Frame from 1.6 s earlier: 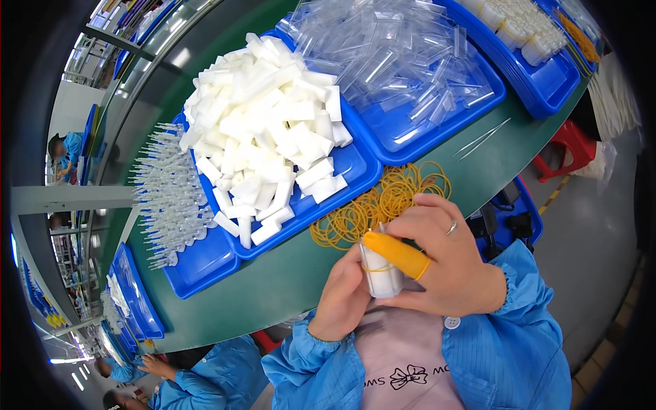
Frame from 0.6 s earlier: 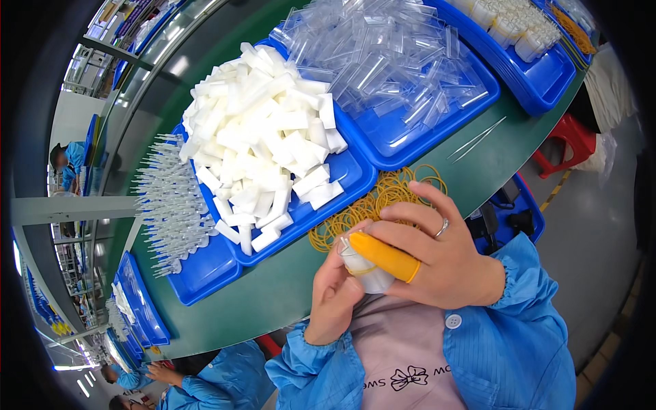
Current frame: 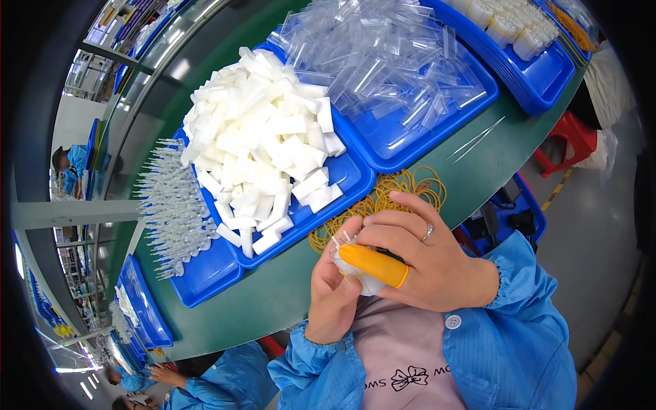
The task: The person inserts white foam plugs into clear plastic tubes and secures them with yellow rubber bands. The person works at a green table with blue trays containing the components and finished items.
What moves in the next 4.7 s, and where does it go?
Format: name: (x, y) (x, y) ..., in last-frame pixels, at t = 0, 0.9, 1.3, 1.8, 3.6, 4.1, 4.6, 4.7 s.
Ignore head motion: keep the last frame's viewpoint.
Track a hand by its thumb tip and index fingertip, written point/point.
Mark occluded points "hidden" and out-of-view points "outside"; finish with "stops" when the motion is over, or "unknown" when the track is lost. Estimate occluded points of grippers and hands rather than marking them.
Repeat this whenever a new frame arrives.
rubber-banded white foam and tube bundle: (361, 269) (374, 272) (358, 285) (534, 89) (504, 53) (504, 53) (504, 53) hidden
left hand: (354, 281)/(355, 227) (344, 266)/(385, 244) (347, 302)/(368, 247) (285, 299)/(283, 251) unknown
right hand: (380, 278)/(363, 258) (388, 297)/(369, 245) (406, 319)/(370, 234) (539, 103)/(551, 67) (246, 207)/(238, 197) (219, 198)/(214, 184) (263, 242)/(258, 223) (292, 256)/(286, 234)

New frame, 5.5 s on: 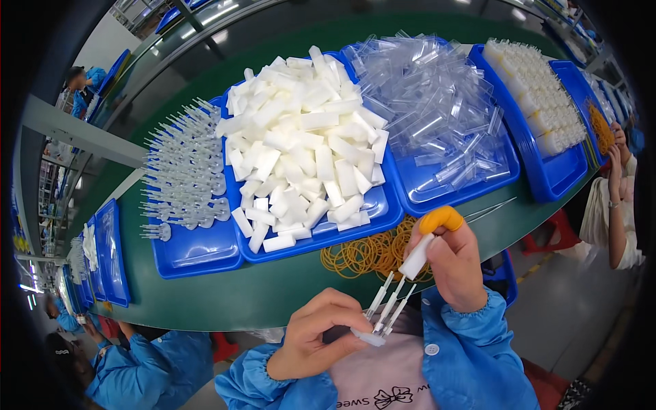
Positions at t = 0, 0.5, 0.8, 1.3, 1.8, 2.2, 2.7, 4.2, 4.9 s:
white plastic pronged holder: (381, 317) (361, 306) (310, 273) (336, 283) (344, 281) (342, 284) (324, 265) (348, 280) (338, 270)
white foam plug: (416, 256) (368, 310) (315, 267) (347, 287) (354, 284) hidden hidden hidden hidden
white foam plug: hidden hidden hidden (371, 217) (367, 227) (354, 286) (329, 265) hidden hidden
white foam plug: hidden hidden hidden hidden hidden hidden (362, 181) (358, 272) (346, 267)
left hand: (367, 340)/(369, 323) (351, 332)/(350, 318) (307, 300)/(292, 282) (325, 310)/(324, 302) (333, 310)/(338, 298) (333, 309)/(337, 292) (322, 293)/(311, 277) (343, 300)/(324, 275) (329, 295)/(323, 276)
right hand: (426, 247)/(422, 226) (378, 299)/(374, 282) (356, 237)/(343, 214) (382, 200)/(373, 182) (375, 211)/(365, 198) (362, 270)/(361, 255) (354, 197)/(354, 169) (358, 280)/(357, 264) (380, 212)/(386, 194)

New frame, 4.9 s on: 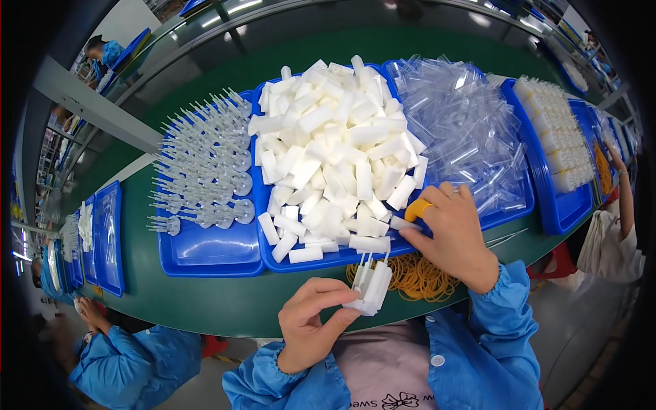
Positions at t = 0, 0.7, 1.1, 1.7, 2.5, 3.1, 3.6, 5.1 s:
white plastic pronged holder: (369, 287) (390, 301) (384, 299) (392, 287) (337, 283) (365, 305) (367, 309) (386, 301)
white foam plug: (404, 225) (412, 241) (408, 275) (402, 285) hidden hidden hidden hidden
white foam plug: hidden hidden hidden hidden (371, 244) (392, 258) (377, 316) hidden
left hand: (357, 311)/(355, 292) (376, 333)/(387, 322) (367, 329)/(381, 315) (376, 311)/(374, 285) (321, 303)/(316, 291) (349, 336)/(364, 333) (363, 338)/(363, 330) (378, 327)/(369, 293)
right hand: (409, 232)/(417, 215) (420, 225)/(408, 215) (413, 260)/(410, 252) (410, 259)/(408, 250) (368, 253)/(364, 222) (397, 236)/(390, 239) (371, 306)/(373, 293) (439, 290)/(439, 257)

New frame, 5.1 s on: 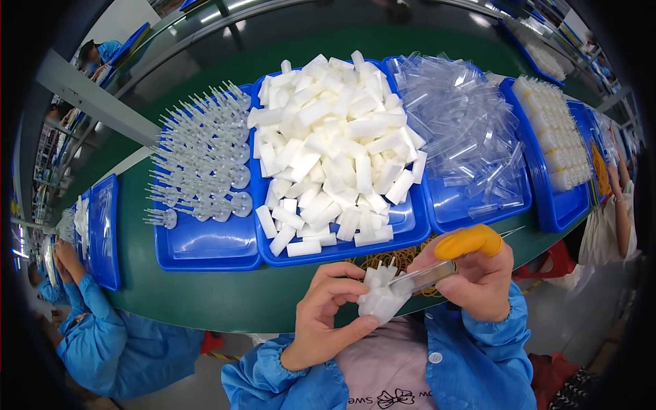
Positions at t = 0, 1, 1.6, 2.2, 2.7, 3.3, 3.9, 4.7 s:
white plastic pronged holder: (383, 295) (389, 295) (393, 302) (393, 290) (393, 287) (380, 281) (380, 276) (388, 273)
clear plastic tube: (423, 278) (422, 272) (423, 283) (430, 288) (416, 298) (430, 284) (425, 280) (424, 277)
left hand: (376, 322)/(367, 288) (378, 322)/(375, 291) (381, 323)/(379, 293) (388, 326)/(367, 283) (386, 323)/(368, 278) (370, 315)/(352, 283) (372, 307)/(376, 287) (377, 305)/(389, 288)
right hand: (437, 284)/(437, 250) (426, 282)/(424, 249) (422, 291)/(422, 261) (451, 290)/(457, 258) (434, 316)/(433, 292) (443, 291)/(439, 261) (442, 278)/(445, 255) (439, 268)/(439, 252)

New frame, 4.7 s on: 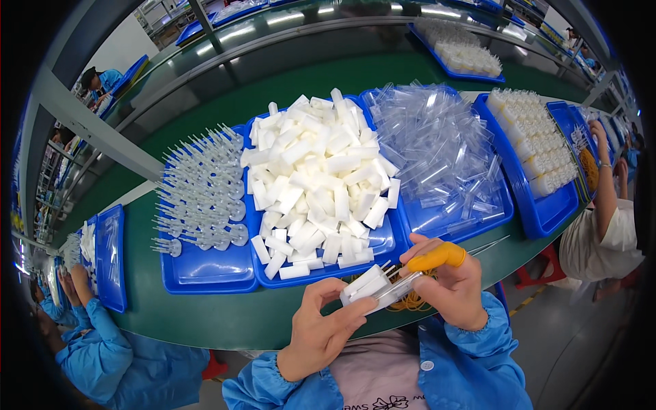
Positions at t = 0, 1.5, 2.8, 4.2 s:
white plastic pronged holder: (369, 289) (371, 294) (380, 301) (376, 284)
clear plastic tube: (399, 290) (383, 303) hidden hidden
clear plastic tube: hidden hidden (442, 269) (415, 275)
left hand: (361, 319)/(370, 303) (358, 318)/(347, 287) (368, 331)/(350, 305) (366, 313)/(354, 285)
right hand: (413, 282)/(411, 267) (403, 306)/(403, 278) (449, 259)/(444, 249) (426, 274)/(424, 253)

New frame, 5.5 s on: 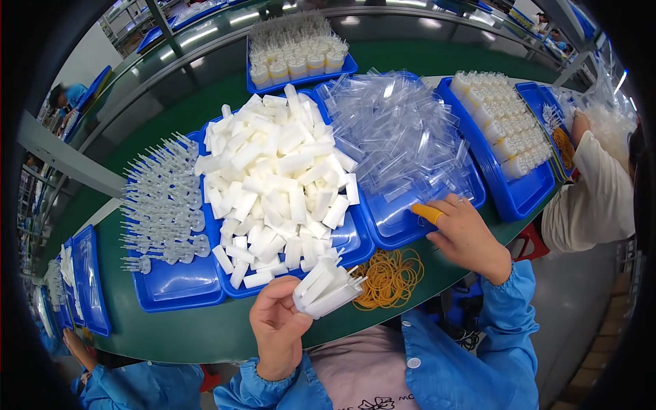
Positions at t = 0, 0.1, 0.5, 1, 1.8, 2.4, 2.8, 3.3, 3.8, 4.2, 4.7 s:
white plastic pronged holder: (326, 289) (327, 290) (350, 300) (360, 310) (362, 309) (353, 290) (359, 296) (341, 287) (348, 289) (353, 297) (359, 294)
clear plastic tube: hidden (427, 212) (410, 259) (406, 286) (398, 295) (381, 285) (371, 301) hidden hidden hidden hidden
clear plastic tube: hidden hidden hidden hidden hidden hidden hidden (438, 203) (435, 210) (399, 264) (392, 268)
left hand: (309, 319)/(294, 282) (311, 318)/(295, 283) (339, 332)/(321, 300) (342, 341)/(332, 303) (353, 331)/(344, 295) (340, 318)/(322, 283) (350, 324)/(331, 292) (324, 315)/(310, 284) (331, 317)/(318, 285) (345, 329)/(323, 303) (354, 325)/(348, 293)
right hand: (432, 233)/(422, 215) (433, 235)/(421, 218) (438, 261)/(430, 234) (425, 284)/(418, 269) (410, 299)/(403, 267) (396, 289)/(398, 273) (388, 298)/(391, 281) (450, 206)/(436, 198) (431, 219)/(429, 199) (413, 267)/(410, 234) (402, 278)/(403, 243)

